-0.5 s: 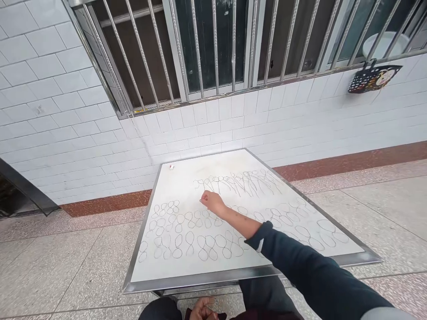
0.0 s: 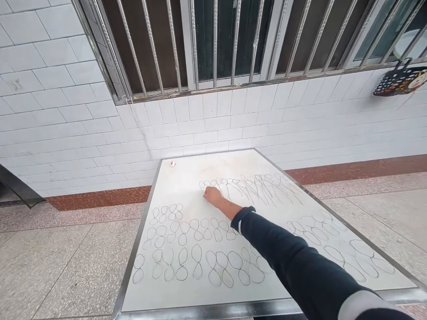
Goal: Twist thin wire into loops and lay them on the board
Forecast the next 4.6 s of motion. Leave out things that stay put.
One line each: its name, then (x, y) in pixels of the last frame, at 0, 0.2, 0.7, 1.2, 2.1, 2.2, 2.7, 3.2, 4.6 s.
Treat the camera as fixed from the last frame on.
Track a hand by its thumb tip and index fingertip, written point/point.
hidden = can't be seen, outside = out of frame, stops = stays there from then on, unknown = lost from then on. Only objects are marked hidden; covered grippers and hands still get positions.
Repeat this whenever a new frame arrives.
thin wire loop: (179, 212) (179, 212) (179, 212) (180, 211) (189, 207) (190, 203) (202, 267) outside outside
right hand: (203, 196)/(205, 194) (202, 194)/(205, 191) (208, 209)/(207, 210) (182, 208)/(184, 205) (188, 206)/(191, 202) (187, 202)/(190, 200) (206, 260)/(204, 253) outside outside

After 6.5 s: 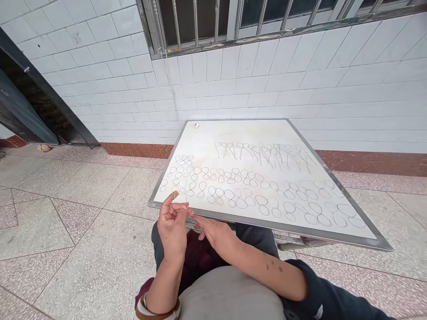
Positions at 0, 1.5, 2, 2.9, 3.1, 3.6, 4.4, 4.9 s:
thin wire loop: (189, 212) (206, 221) (206, 225) (206, 220) (207, 222) (211, 224) (218, 222) (220, 219)
left hand: (186, 203)/(176, 193) (205, 215)/(195, 198) (205, 215)/(196, 200) (205, 216)/(201, 200) (209, 221)/(202, 199) (212, 222)/(204, 201) (213, 233)/(207, 215) (204, 239)/(199, 216)
right hand: (203, 228)/(189, 217) (208, 213)/(204, 211) (208, 215)/(206, 214) (208, 213)/(209, 218) (210, 214)/(210, 219) (212, 216)/(214, 221) (223, 209)/(223, 213) (225, 207)/(225, 210)

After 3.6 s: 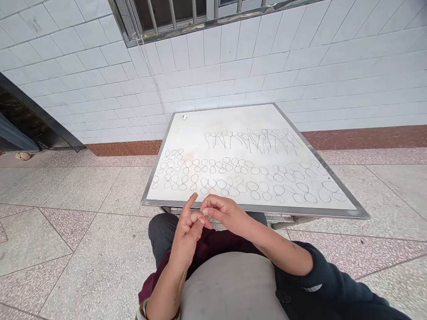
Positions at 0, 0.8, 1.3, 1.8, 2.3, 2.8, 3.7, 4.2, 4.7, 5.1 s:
thin wire loop: (202, 218) (210, 214) (211, 212) (208, 222) (206, 226) (195, 232) hidden hidden (189, 223) (190, 212)
left hand: (203, 216)/(194, 195) (206, 226)/(200, 209) (197, 233)/(191, 211) (208, 229)/(207, 210) (208, 233)/(204, 211) (201, 224)/(199, 208) unknown
right hand: (203, 210)/(205, 214) (213, 202)/(214, 205) (215, 199)/(216, 202) (210, 207)/(212, 211) (207, 211)/(208, 213) (198, 221)/(202, 224) unknown

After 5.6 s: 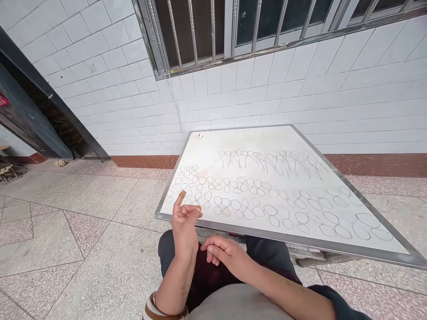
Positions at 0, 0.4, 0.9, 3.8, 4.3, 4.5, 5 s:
thin wire loop: (200, 222) (204, 225) (206, 219) (215, 157) stops
right hand: (207, 245)/(202, 253) (208, 242)/(209, 243) (210, 234)/(211, 237) (195, 171)/(196, 168) unknown

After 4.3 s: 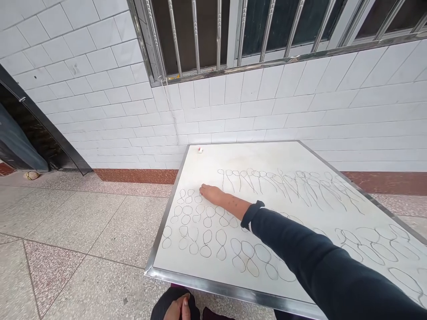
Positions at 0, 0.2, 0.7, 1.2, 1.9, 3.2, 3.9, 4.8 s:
thin wire loop: (202, 191) (203, 190) (224, 239) outside outside outside outside outside

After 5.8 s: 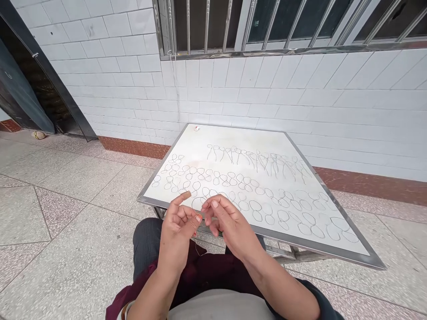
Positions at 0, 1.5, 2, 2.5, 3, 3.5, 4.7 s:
thin wire loop: (201, 219) (206, 218) (205, 219) (206, 220) (206, 219) (202, 220) (183, 215)
left hand: (201, 213)/(190, 194) (205, 215)/(195, 197) (205, 216)/(194, 198) (206, 216)/(195, 198) (204, 218)/(196, 198) (202, 217)/(196, 200) (183, 212)/(173, 199)
right hand: (212, 202)/(203, 211) (214, 205)/(213, 205) (217, 203)/(211, 207) (215, 204)/(207, 207) (211, 207)/(209, 209) (205, 216)/(204, 215) (196, 234)/(195, 246)

